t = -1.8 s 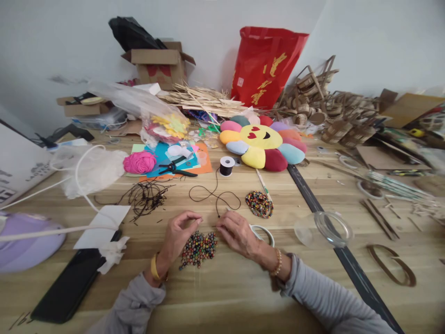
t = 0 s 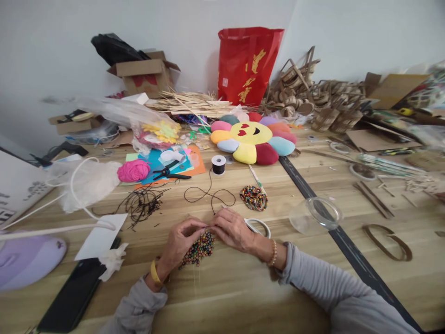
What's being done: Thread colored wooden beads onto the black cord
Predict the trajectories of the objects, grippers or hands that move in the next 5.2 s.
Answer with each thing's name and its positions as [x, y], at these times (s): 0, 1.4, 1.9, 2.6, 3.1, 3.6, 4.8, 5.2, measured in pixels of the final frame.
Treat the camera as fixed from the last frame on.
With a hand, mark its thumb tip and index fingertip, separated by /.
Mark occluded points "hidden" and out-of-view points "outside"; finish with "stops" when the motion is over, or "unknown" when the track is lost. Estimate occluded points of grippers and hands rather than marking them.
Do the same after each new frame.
left hand: [206, 231]/[207, 229] [206, 230]/[208, 229] [206, 231]/[207, 227] [207, 233]/[205, 236] [205, 229]/[204, 234] [207, 230]/[205, 234] [211, 231]/[215, 233] [210, 229]/[212, 232]

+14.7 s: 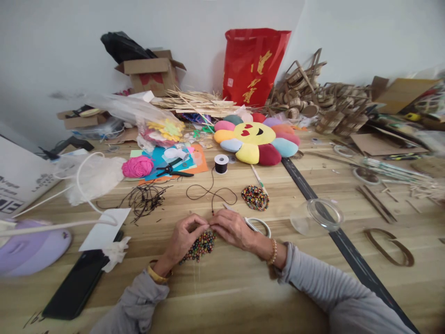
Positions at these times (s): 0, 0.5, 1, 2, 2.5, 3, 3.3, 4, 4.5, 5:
left hand: [208, 226]/[206, 229] [214, 229]/[216, 230] [213, 231]/[217, 235] [211, 232]/[215, 237] [213, 233]/[214, 238] [212, 233]/[213, 239] [210, 229]/[212, 234] [205, 227]/[205, 227] [206, 228]/[207, 229] [207, 231]/[208, 232]
right hand: [212, 227]/[210, 228] [215, 222]/[213, 225] [215, 222]/[214, 225] [216, 228]/[214, 231] [219, 215]/[220, 218] [218, 219]/[218, 222] [217, 219]/[217, 222] [215, 226]/[214, 230] [214, 228]/[214, 231] [212, 233]/[210, 235]

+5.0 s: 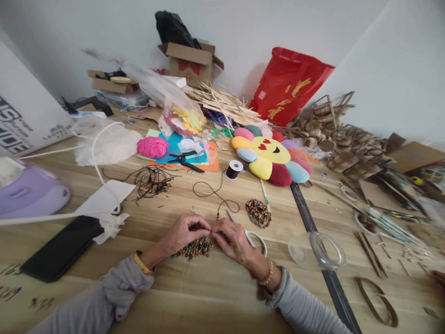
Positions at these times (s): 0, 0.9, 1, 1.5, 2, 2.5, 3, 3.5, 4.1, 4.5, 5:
left hand: [208, 231]/[209, 232] [210, 229]/[207, 234] [211, 230]/[207, 234] [215, 237]/[219, 238] [215, 241]/[217, 243] [210, 240]/[212, 247] [207, 227]/[211, 226] [209, 229]/[208, 227] stops
right hand: [214, 235]/[211, 237] [214, 238]/[212, 231] [214, 237]/[210, 235] [221, 224]/[219, 227] [220, 225]/[218, 228] [220, 225]/[218, 229] [218, 227]/[217, 230] [216, 231]/[214, 233] stops

